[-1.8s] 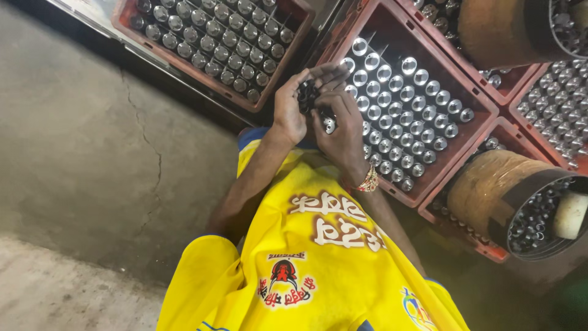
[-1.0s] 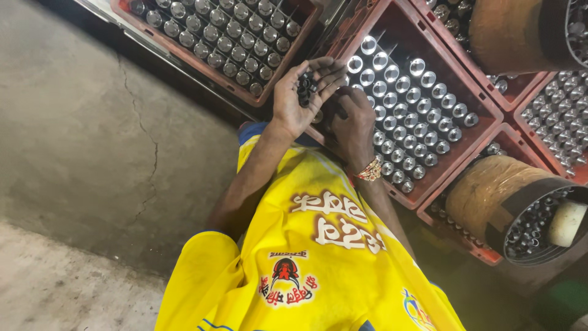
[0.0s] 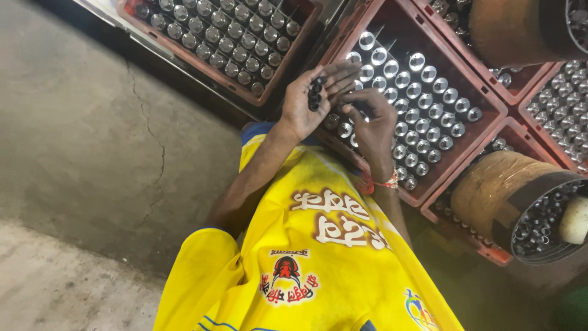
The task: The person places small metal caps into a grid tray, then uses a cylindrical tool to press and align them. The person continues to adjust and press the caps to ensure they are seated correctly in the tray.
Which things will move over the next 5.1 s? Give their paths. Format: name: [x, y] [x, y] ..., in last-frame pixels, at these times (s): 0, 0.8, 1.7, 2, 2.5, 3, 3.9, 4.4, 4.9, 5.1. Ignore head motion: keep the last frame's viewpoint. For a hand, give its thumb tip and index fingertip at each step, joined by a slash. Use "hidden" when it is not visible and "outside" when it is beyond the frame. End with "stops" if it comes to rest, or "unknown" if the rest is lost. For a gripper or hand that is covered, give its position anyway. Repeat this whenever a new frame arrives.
handful of small black caps: [315, 93] [320, 81] [325, 92] [327, 90] [331, 89] [347, 102] [348, 98] [349, 112] [355, 116] [351, 107]
left hand: [316, 66]/[347, 61] [322, 56]/[350, 53] [329, 66]/[359, 66] [334, 65]/[364, 65] [338, 62]/[368, 62] [354, 74]/[371, 80] [361, 72]/[388, 79] [364, 84]/[381, 96] [369, 88]/[393, 103] [367, 77]/[391, 94]
right hand: [341, 108]/[344, 97] [354, 99]/[358, 92] [374, 103]/[377, 95] [372, 116]/[372, 108] [383, 100]/[389, 98] [377, 102]/[383, 92] [388, 115]/[393, 106] [377, 108]/[385, 102] [385, 118]/[395, 111] [400, 133]/[405, 125]

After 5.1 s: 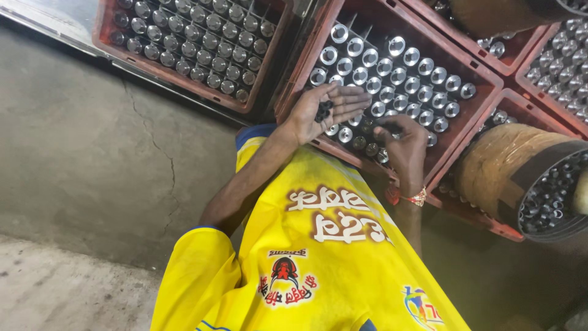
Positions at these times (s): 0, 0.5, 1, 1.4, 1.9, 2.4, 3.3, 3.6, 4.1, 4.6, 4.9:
handful of small black caps: [323, 110] [329, 108] [334, 116] [330, 118] [333, 113] [338, 120] [341, 109] [343, 115] [339, 121] [345, 120] [350, 123]
left hand: [334, 79]/[362, 92] [339, 77]/[365, 92] [344, 84]/[363, 95] [342, 87]/[369, 101] [345, 82]/[371, 98] [351, 88]/[375, 103] [351, 78]/[377, 94] [355, 86]/[379, 102] [352, 90]/[376, 109] [361, 90]/[381, 111] [360, 92]/[383, 110]
right hand: [378, 129]/[382, 120] [380, 123]/[384, 119] [356, 118]/[357, 106] [384, 124]/[390, 113] [387, 136]/[391, 135] [372, 125]/[380, 113] [403, 141]/[409, 138] [402, 130]/[406, 124] [398, 135]/[405, 127] [419, 146]/[424, 144] [400, 131]/[409, 128]

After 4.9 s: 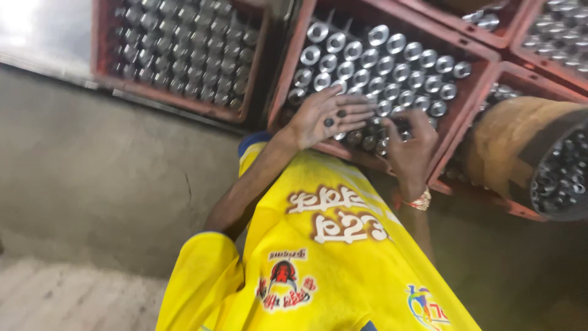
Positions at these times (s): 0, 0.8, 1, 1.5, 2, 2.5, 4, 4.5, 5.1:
left hand: [338, 87]/[365, 102] [339, 85]/[366, 102] [341, 84]/[364, 100] [341, 87]/[365, 105] [329, 93]/[352, 104] [334, 87]/[354, 100] [376, 123]/[394, 127] outside [465, 321]/[513, 321]
right hand: [384, 121]/[392, 117] [422, 145]/[428, 145] [420, 141]/[427, 143] [401, 122]/[409, 121] [398, 131]/[398, 123] [418, 160]/[417, 155] [469, 148]/[472, 151] [561, 171]/[555, 182] [558, 147]/[569, 143]

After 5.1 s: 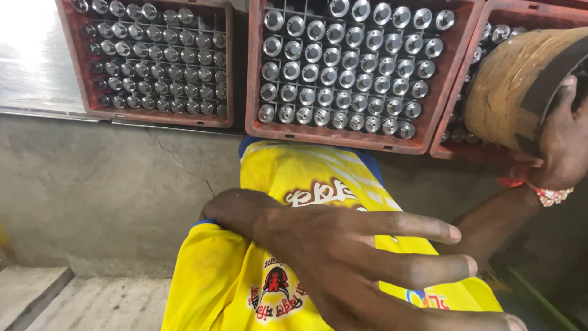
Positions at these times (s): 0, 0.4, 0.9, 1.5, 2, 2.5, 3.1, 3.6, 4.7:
handful of small black caps: hidden hidden outside [347, 89] [349, 95] [338, 76] [330, 59] [334, 88] [308, 76]
left hand: [406, 321]/[462, 315] [372, 134]/[382, 71] [353, 75]/[367, 59] [342, 50]/[372, 44] [336, 62]/[364, 62] [329, 51]/[358, 49] [315, 35]/[339, 31] [312, 69]/[331, 63] [299, 52]/[319, 56]
right hand: [568, 84]/[585, 76] [567, 90]/[570, 95] outside [370, 67]/[357, 72] [335, 78]/[341, 79] [335, 105]/[343, 94] [325, 95]/[327, 82] [361, 112]/[367, 102] [384, 120]/[394, 120]

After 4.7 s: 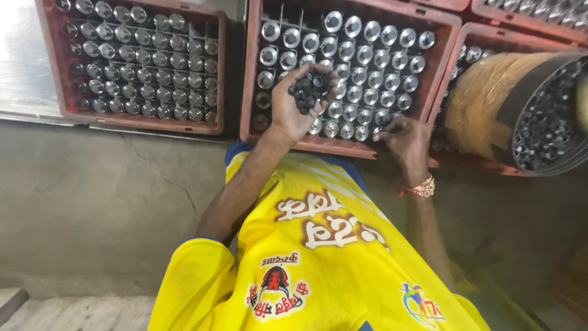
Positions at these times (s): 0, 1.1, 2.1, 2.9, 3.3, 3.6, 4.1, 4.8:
handful of small black caps: [310, 90] [319, 98] [315, 81] [311, 81] [314, 81] [317, 86] [310, 97] [301, 91]
left hand: [302, 67]/[322, 71] [310, 76]/[331, 80] [305, 60]/[329, 60] [302, 60]/[327, 59] [303, 59]/[328, 59] [307, 64]/[335, 61] [299, 77]/[326, 69] [292, 68]/[321, 63]
right hand: [377, 134]/[387, 134] [349, 122]/[352, 109] [362, 115]/[368, 107] [360, 123]/[355, 117] [356, 125]/[361, 123] [357, 113]/[359, 108] [337, 96]/[338, 87] [338, 134]/[339, 129]

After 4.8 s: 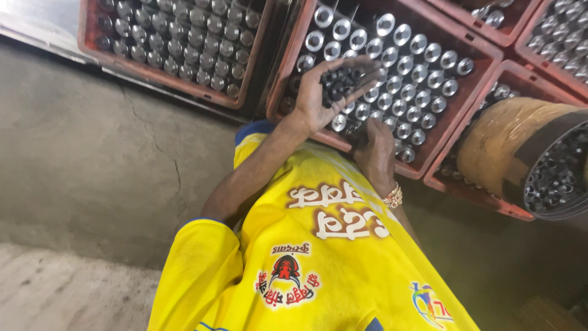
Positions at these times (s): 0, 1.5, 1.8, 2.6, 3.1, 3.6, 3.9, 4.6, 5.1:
handful of small black caps: [340, 84] [321, 93] [323, 93] [301, 72] [300, 84] [276, 76] [272, 70] [282, 67] [270, 77]
left hand: [337, 59]/[367, 61] [318, 71]/[351, 67] [322, 70]/[353, 67] [295, 46]/[331, 40] [291, 60]/[325, 49] [266, 53]/[299, 38] [261, 47]/[294, 32] [272, 43]/[306, 29] [258, 54]/[289, 38]
right hand: [359, 135]/[362, 131] [352, 106]/[358, 102] [345, 96]/[351, 82] [314, 119]/[318, 109] [309, 99]/[316, 90] [312, 108]/[311, 96] [301, 119]/[299, 109] [308, 99]/[310, 93] [306, 79]/[306, 71]

